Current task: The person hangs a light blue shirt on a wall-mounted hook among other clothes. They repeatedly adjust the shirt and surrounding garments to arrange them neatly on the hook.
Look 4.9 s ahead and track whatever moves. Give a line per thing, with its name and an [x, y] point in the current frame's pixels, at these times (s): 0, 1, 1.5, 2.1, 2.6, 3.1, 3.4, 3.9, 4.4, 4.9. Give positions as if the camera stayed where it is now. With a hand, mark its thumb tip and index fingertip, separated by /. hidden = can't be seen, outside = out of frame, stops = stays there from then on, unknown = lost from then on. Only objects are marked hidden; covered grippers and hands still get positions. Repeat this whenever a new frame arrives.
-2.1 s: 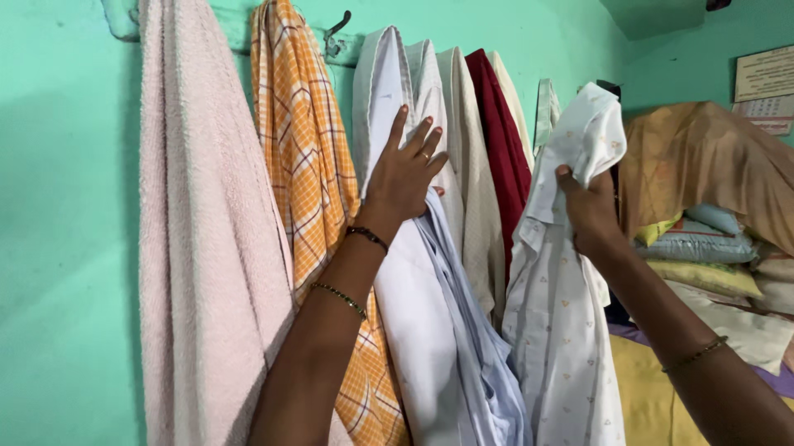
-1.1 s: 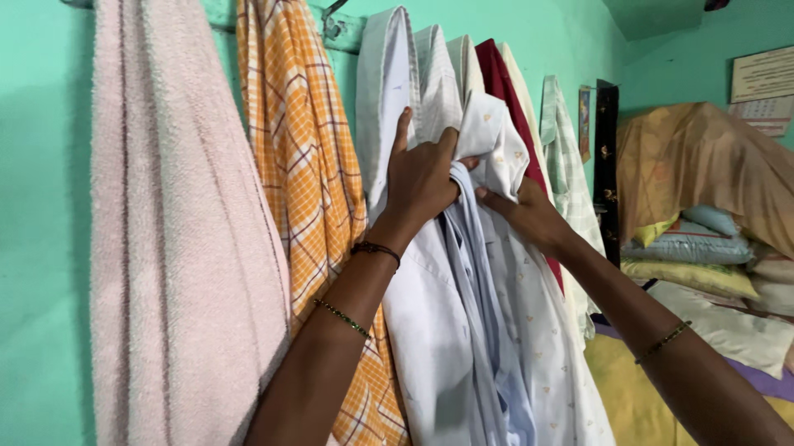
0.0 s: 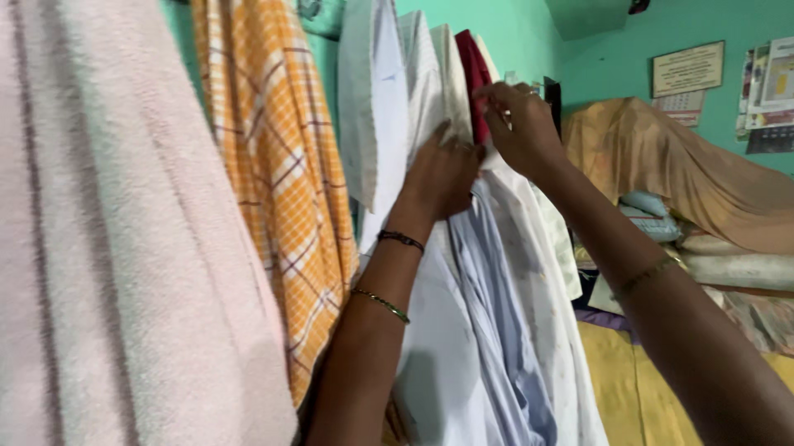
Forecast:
light blue undershirt: [499, 322] [532, 337] [492, 380] [457, 445] outside outside hidden hidden hidden [559, 418]
white shirt with small print: [546, 304] [618, 327] [665, 441] outside outside [614, 346] [614, 302] [599, 287] [689, 225] [725, 393]
beige checked shirt: [453, 87] [533, 114] [678, 203] outside [485, 429] [551, 363] stops
left hand: [469, 181]/[474, 157] [515, 221]/[529, 194] [478, 192]/[457, 193] [466, 299]/[447, 285] [417, 321]/[406, 302] [470, 351]/[468, 338] [508, 355]/[508, 342] [510, 352]/[502, 334] [496, 346]/[481, 327] [536, 364]/[468, 350]
right hand: [484, 109]/[481, 97] [542, 58]/[529, 14] outside [467, 6]/outside [352, 74]/outside [476, 212]/[482, 139] [565, 287]/[579, 228] [555, 299]/[550, 307] [654, 207]/[645, 215] [676, 205]/[661, 200]

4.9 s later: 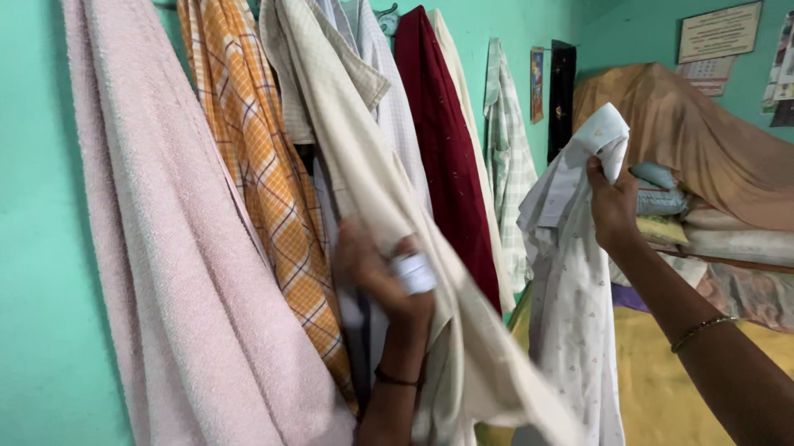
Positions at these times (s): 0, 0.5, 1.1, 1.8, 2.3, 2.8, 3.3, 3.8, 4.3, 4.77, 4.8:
light blue undershirt: [416, 275] [498, 358] [473, 264] [441, 206] [437, 209] [429, 229] [437, 287] [451, 346] [483, 321] [463, 294] [463, 294]
white shirt with small print: [573, 291] [594, 300] [540, 233] [456, 181] [426, 161] [423, 208] [424, 109] stops
maroon shirt: [449, 167] [449, 167] [449, 167] [449, 167] [449, 167] [449, 167] [490, 154] [512, 181] [482, 190] [445, 144] [445, 143]
left hand: [407, 243]/[358, 227] [559, 227]/[539, 193] [426, 109]/[426, 56] [423, 106]/[423, 91] [410, 104]/[413, 102] [417, 136]/[427, 114] [407, 228]/[429, 208] [437, 298]/[434, 295] [469, 278]/[476, 267] [454, 222]/[463, 196] [450, 219]/[453, 198]
right hand: [592, 162]/[585, 159] [606, 149]/[596, 156] [534, 81]/[539, 76] [435, 17]/[441, 2] [408, 28]/[412, 19] [422, 140]/[418, 132] [495, 201]/[506, 201] [511, 262]/[527, 259] [500, 195]/[517, 178] [455, 242]/[448, 236] [458, 239]/[451, 235]

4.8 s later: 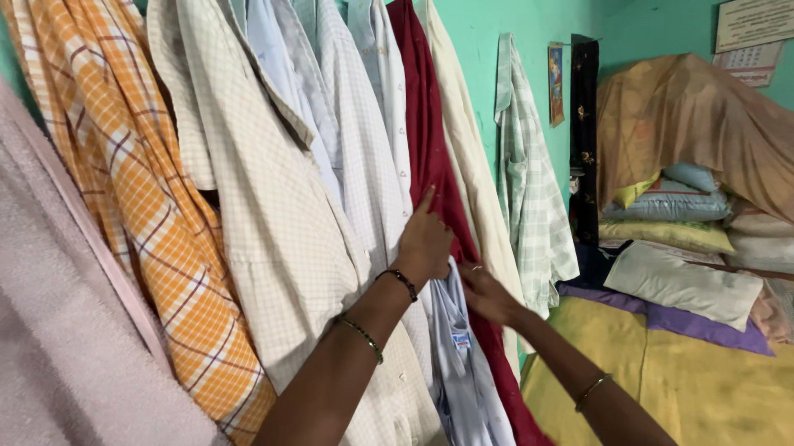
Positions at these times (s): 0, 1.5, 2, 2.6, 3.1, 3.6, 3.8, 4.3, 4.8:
light blue undershirt: [462, 359] [476, 325] [470, 300] [416, 308] [398, 247] [417, 230] [412, 226] [413, 218] [413, 213]
maroon shirt: [434, 167] [371, 138] [371, 138] [371, 138] [418, 85] [395, 46] [392, 47] [441, 145] [445, 152]
plain cream shirt: [479, 192] [529, 186] [567, 274] [463, 319] [440, 299] [463, 273] [465, 263] [452, 244] [448, 238]
left hand: [443, 263]/[447, 233] [469, 263]/[490, 247] [469, 153]/[474, 152] [408, 158]/[421, 176] [383, 66]/[372, 57] [400, 51]/[391, 40] [393, 50]/[389, 37] [385, 52]/[387, 45] [386, 57]/[389, 51]
right hand: [456, 281]/[448, 274] [533, 46]/[535, 44] [555, 206]/[548, 194] [485, 227]/[461, 211] [435, 109]/[437, 68] [418, 98]/[412, 53] [420, 108]/[411, 58] [476, 57]/outside [462, 45]/[433, 1]

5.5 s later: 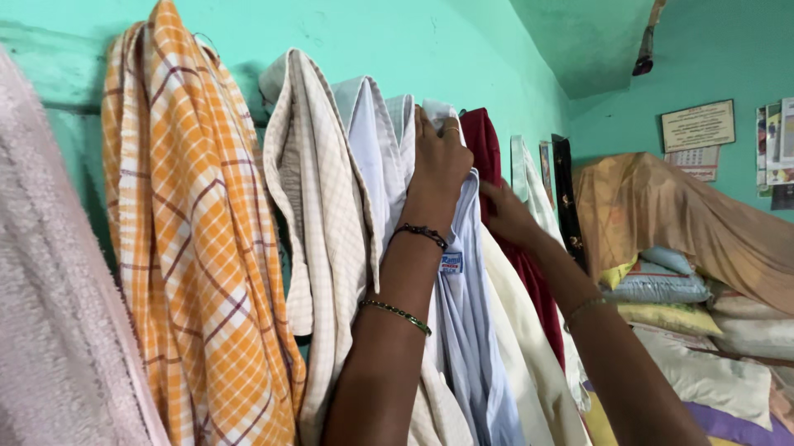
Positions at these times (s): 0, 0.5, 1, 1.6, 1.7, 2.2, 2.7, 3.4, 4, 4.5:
light blue undershirt: [471, 316] [469, 328] [612, 396] [643, 442] [636, 444] [596, 443] [593, 438] [564, 422] [518, 433] [519, 444]
maroon shirt: [519, 266] [516, 232] [528, 163] [582, 269] stops
plain cream shirt: [527, 353] [539, 368] [714, 422] [714, 437] [713, 437] [692, 423] [707, 418] [650, 413] [671, 385] [608, 346]
left hand: [449, 144]/[446, 127] [448, 157]/[451, 146] [654, 200]/[623, 199] [668, 294]/[624, 264] [665, 312]/[634, 296] [618, 312]/[599, 306] [617, 315]/[607, 271] [572, 279]/[563, 245] [478, 313]/[466, 306] [479, 319]/[468, 311]
right hand: [477, 216]/[468, 185] [539, 368]/[530, 345] [630, 366]/[622, 370] [643, 298]/[626, 274] [652, 292]/[637, 263] [654, 256]/[644, 263] [672, 237]/[654, 235] [595, 285]/[588, 313] [618, 224]/[624, 215] [515, 167]/[523, 144]

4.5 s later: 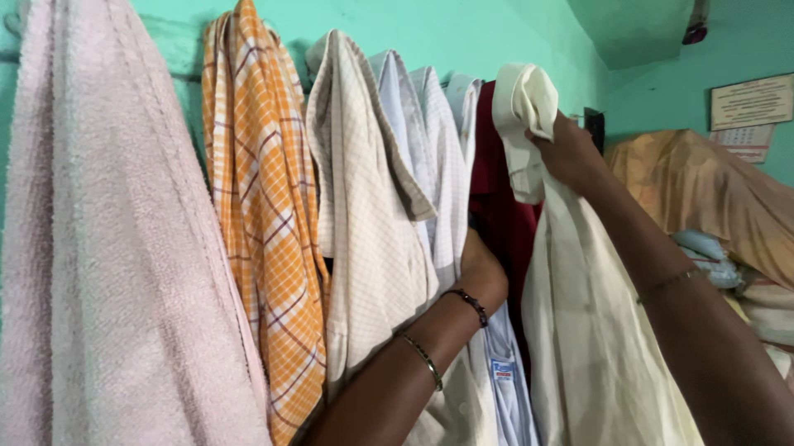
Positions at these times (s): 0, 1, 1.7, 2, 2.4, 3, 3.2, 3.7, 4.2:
light blue undershirt: [506, 378] [508, 364] [520, 375] [517, 403] outside outside outside outside outside
maroon shirt: [499, 217] [499, 217] [499, 217] [499, 217] [544, 229] [574, 245] [557, 249] [579, 265] [579, 265]
plain cream shirt: [586, 285] [524, 266] [536, 271] [536, 312] [515, 278] stops
left hand: [483, 272]/[474, 264] [487, 270]/[478, 262] [493, 282]/[484, 271] [498, 309]/[489, 296] [502, 394]/[493, 381] [495, 412]/[485, 400] [494, 411]/[484, 398] [499, 417]/[489, 403] [534, 430]/[530, 420]
right hand: [527, 130]/[538, 110] [458, 154]/[459, 111] [468, 126]/[470, 103] [475, 212]/[479, 196] [535, 302]/[515, 293] [531, 346]/[521, 338] [513, 366]/[502, 363] [524, 330]/[526, 329] [537, 338]/[535, 316]

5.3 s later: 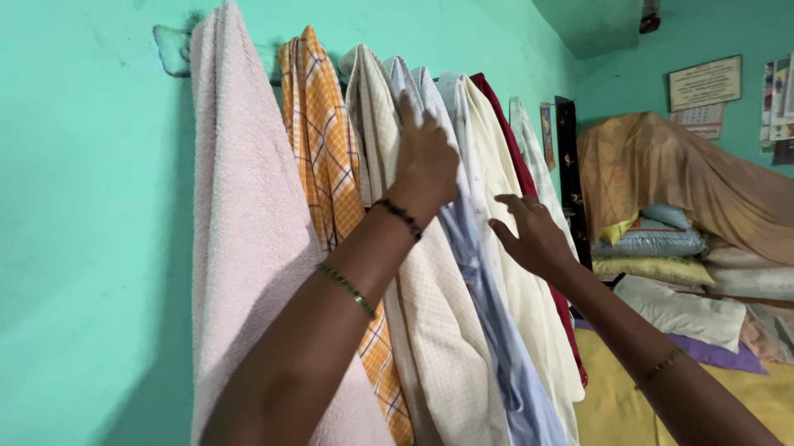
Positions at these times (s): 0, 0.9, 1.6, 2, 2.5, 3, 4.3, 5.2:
light blue undershirt: [499, 328] [472, 340] [470, 338] [471, 334] [465, 294] [462, 254] [477, 247] [478, 272]
white shirt with small print: [478, 223] [482, 279] [492, 263] [489, 265] [483, 251] [479, 232] [516, 239] [515, 264]
left hand: [448, 186]/[434, 164] [422, 214]/[409, 206] [424, 213]/[417, 209] [425, 217]/[437, 192] [431, 172]/[447, 130] [431, 151]/[452, 135] [456, 97]/[467, 119] [463, 143]/[460, 138]
right hand: [493, 226]/[500, 199] [446, 205]/[440, 200] [467, 177]/[464, 165] [492, 149]/[488, 170] [479, 120]/[460, 139] [468, 110]/[454, 111] [499, 105]/[497, 98] [494, 254]/[488, 226]

